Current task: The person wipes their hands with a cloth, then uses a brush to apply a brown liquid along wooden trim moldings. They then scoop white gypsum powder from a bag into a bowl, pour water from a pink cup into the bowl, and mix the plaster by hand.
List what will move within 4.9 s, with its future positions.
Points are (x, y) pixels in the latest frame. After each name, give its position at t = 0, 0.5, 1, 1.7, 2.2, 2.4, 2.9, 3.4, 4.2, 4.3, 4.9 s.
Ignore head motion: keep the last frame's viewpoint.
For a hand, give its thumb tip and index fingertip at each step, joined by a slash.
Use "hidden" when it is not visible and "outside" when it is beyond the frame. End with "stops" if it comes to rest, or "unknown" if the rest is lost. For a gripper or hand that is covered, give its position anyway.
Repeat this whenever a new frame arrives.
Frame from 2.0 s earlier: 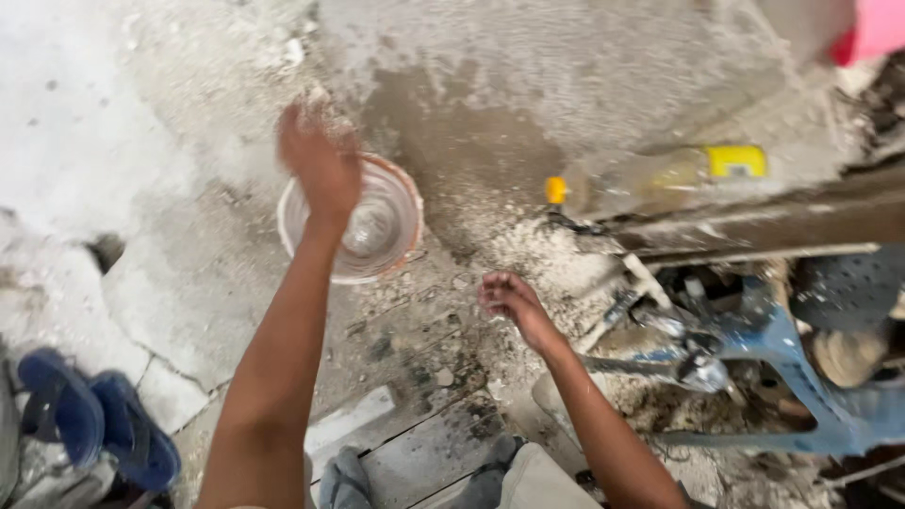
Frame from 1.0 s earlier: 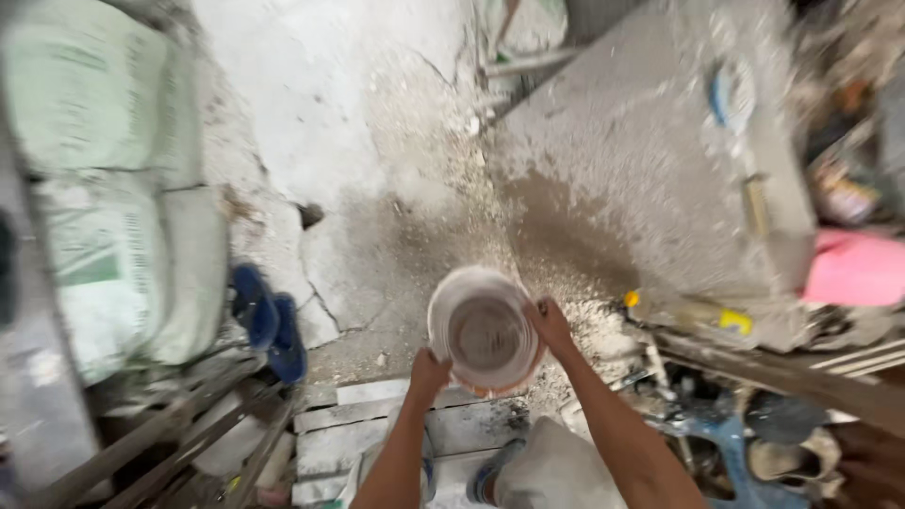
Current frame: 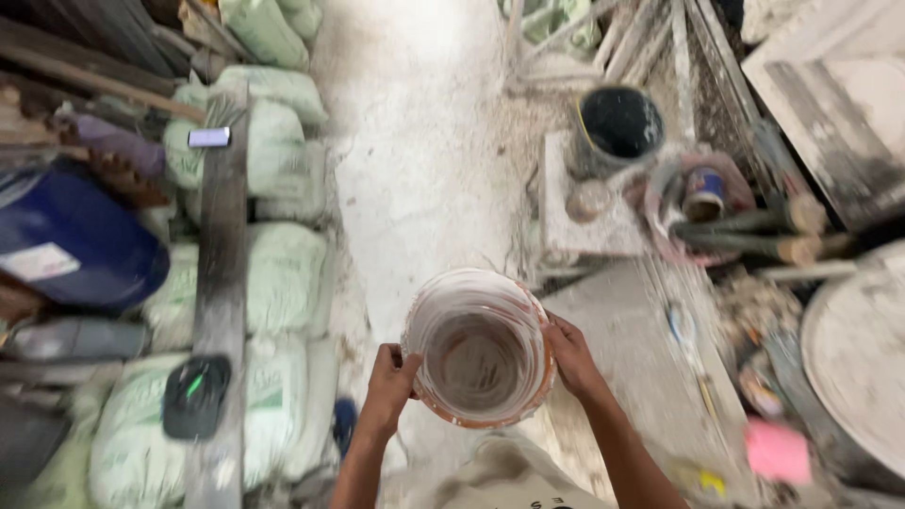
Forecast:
plaster-coated orange bowl: (478, 349) (466, 118) outside outside outside outside outside outside outside outside outside
left hand: (418, 351)/(412, 352) (414, 115)/(416, 127) outside outside outside outside outside outside outside outside outside
right hand: (544, 322)/(527, 310) (523, 105)/(511, 108) outside outside outside outside outside outside outside outside outside

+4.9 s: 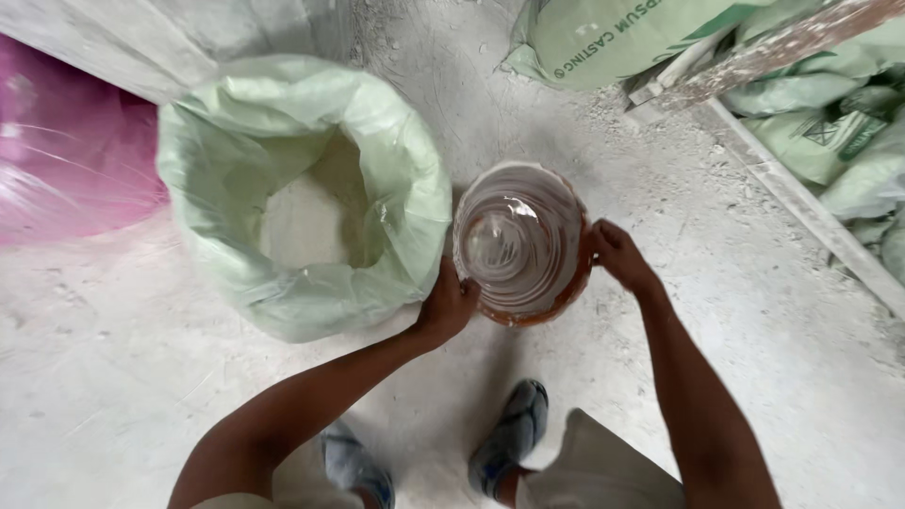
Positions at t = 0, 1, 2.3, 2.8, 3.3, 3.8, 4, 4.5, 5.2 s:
small open green gypsum bag: (305, 198) (343, 188) (323, 197) (363, 211) (373, 219) (330, 242) (326, 245) (348, 242) (365, 229)
left hand: (483, 273)/(463, 252) (229, 171)/(196, 151) (235, 248)/(227, 255) (287, 266)/(321, 257) (286, 205)/(270, 195) (294, 225)/(285, 208) (288, 219)/(277, 197) (280, 205)/(240, 175) (303, 248)/(254, 178)
right hand: (584, 219)/(579, 235) (462, 71)/(464, 51) (404, 98)/(401, 64) (415, 58)/(424, 72) (403, 240)/(409, 231) (357, 196)/(362, 180) (349, 216)/(354, 200) (353, 255)/(348, 248) (456, 206)/(444, 181)

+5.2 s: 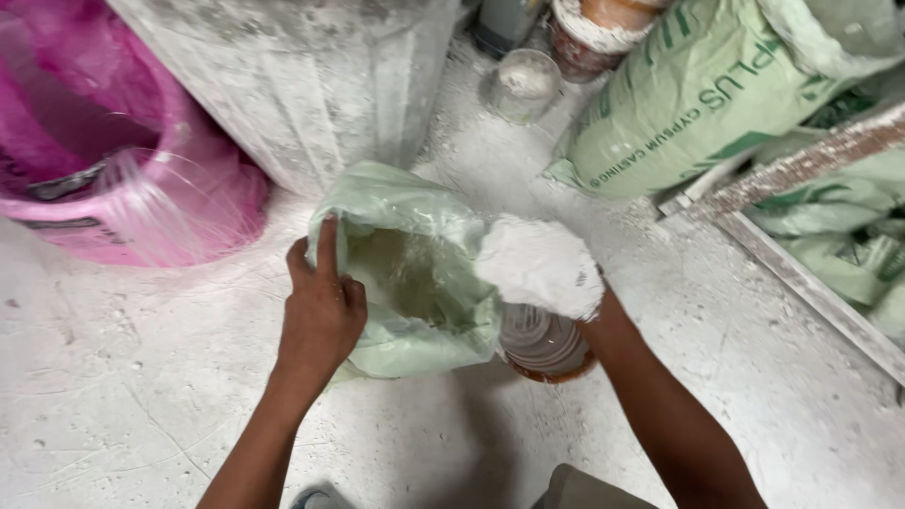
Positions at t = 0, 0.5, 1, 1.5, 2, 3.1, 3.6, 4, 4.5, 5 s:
small open green gypsum bag: (407, 271) (402, 274) (400, 286) (391, 278) (407, 277) (401, 271) (396, 273) (368, 287) (392, 277) (403, 272)
left hand: (350, 283)/(327, 214) (347, 279)/(304, 212) (375, 314)/(360, 240) (360, 290)/(338, 228) (350, 280)/(315, 223) (349, 281)/(324, 228) (338, 299)/(336, 238) (336, 304)/(337, 247) (335, 291)/(328, 232) (382, 300)/(359, 251)
right hand: (490, 266)/(480, 246) (543, 288)/(541, 279) (402, 251)/(406, 240) (400, 296)/(401, 288) (372, 290)/(361, 282) (548, 276)/(543, 267) (390, 248)/(390, 240) (389, 272)/(391, 267) (383, 299)/(377, 298) (424, 306)/(414, 287)

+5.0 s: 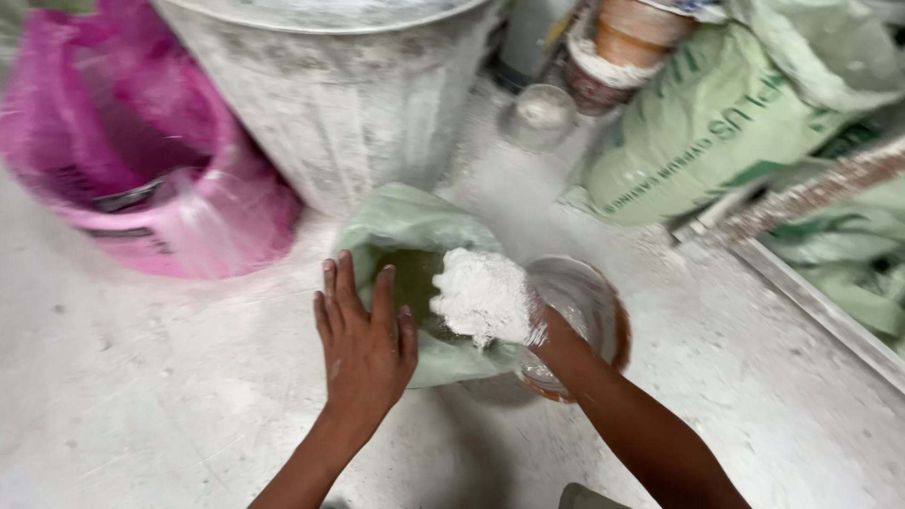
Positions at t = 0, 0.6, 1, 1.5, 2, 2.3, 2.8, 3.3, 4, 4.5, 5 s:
small open green gypsum bag: (424, 286) (423, 290) (435, 291) (439, 293) (433, 298) (441, 298) (448, 303) (431, 301) (443, 302) (445, 313) (442, 319)
left hand: (404, 312)/(385, 265) (396, 305)/(377, 261) (366, 308)/(363, 259) (361, 311)/(359, 262) (369, 326)/(368, 275) (381, 314)/(376, 262) (397, 310)/(385, 263) (485, 371)/(493, 341) (397, 309)/(386, 272) (380, 325)/(384, 280) (377, 327)/(381, 286)
right hand: (443, 319)/(434, 301) (570, 307)/(561, 296) (431, 304)/(435, 295) (411, 337)/(424, 337) (385, 290)/(383, 299) (399, 300)/(392, 311) (422, 297)/(403, 310) (566, 283)/(540, 285) (575, 294)/(573, 281) (419, 333)/(420, 318) (394, 305)/(392, 304)

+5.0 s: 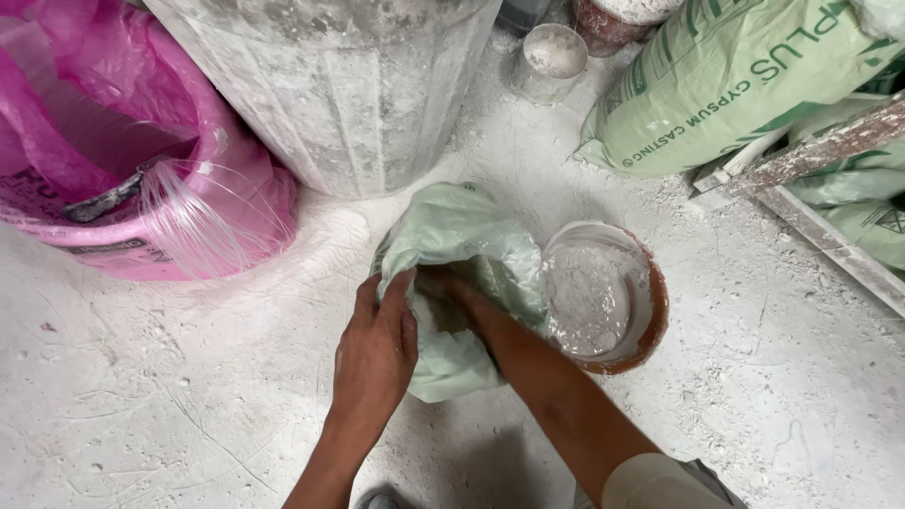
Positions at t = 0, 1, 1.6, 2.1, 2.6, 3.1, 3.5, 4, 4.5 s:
small open green gypsum bag: (460, 290) (455, 275) (448, 273) (459, 281) (457, 287) (461, 288) (431, 276) stops
left hand: (406, 313)/(405, 269) (497, 322)/(496, 289) (470, 308)/(471, 277) (411, 310)/(398, 252) (404, 316)/(386, 263) (421, 321)/(403, 268) (553, 445)/(575, 420) (512, 377)/(532, 345) (508, 369)/(518, 328)
right hand: (404, 277)/(400, 276) (540, 262)/(519, 260) (605, 274)/(591, 270) (427, 293)/(436, 289) (401, 281)/(403, 284) (426, 289)/(414, 310) (497, 249)/(465, 276) (609, 265)/(591, 269) (582, 302)/(574, 297)

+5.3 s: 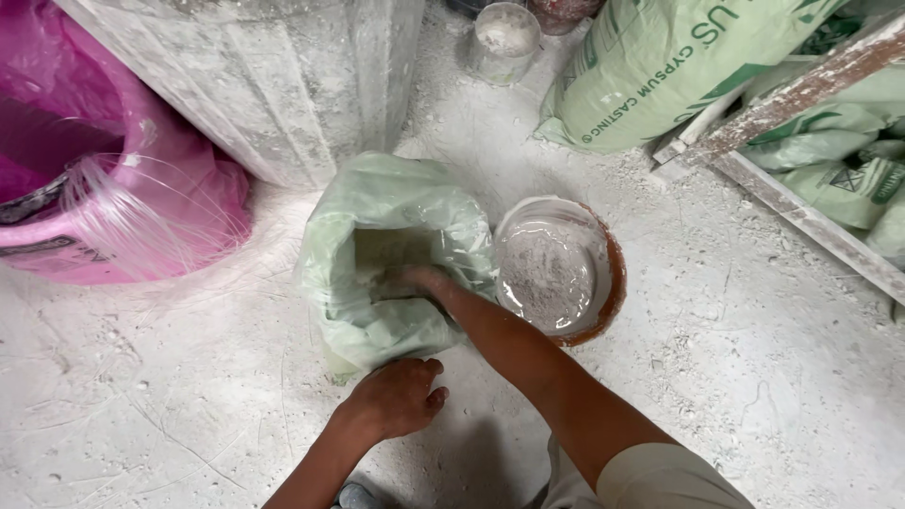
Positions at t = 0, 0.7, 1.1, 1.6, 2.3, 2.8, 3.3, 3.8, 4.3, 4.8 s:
plaster-coated orange bowl: (556, 270) (556, 270) (559, 274) (746, 406) hidden hidden outside hidden hidden hidden
left hand: (443, 391)/(433, 377) (518, 362)/(497, 324) (521, 308)/(518, 322) (609, 409)/(591, 445) unknown
right hand: (371, 291)/(377, 279) (563, 237)/(543, 244) (584, 230)/(581, 227) (746, 350)/(728, 337) outside outside outside outside outside outside

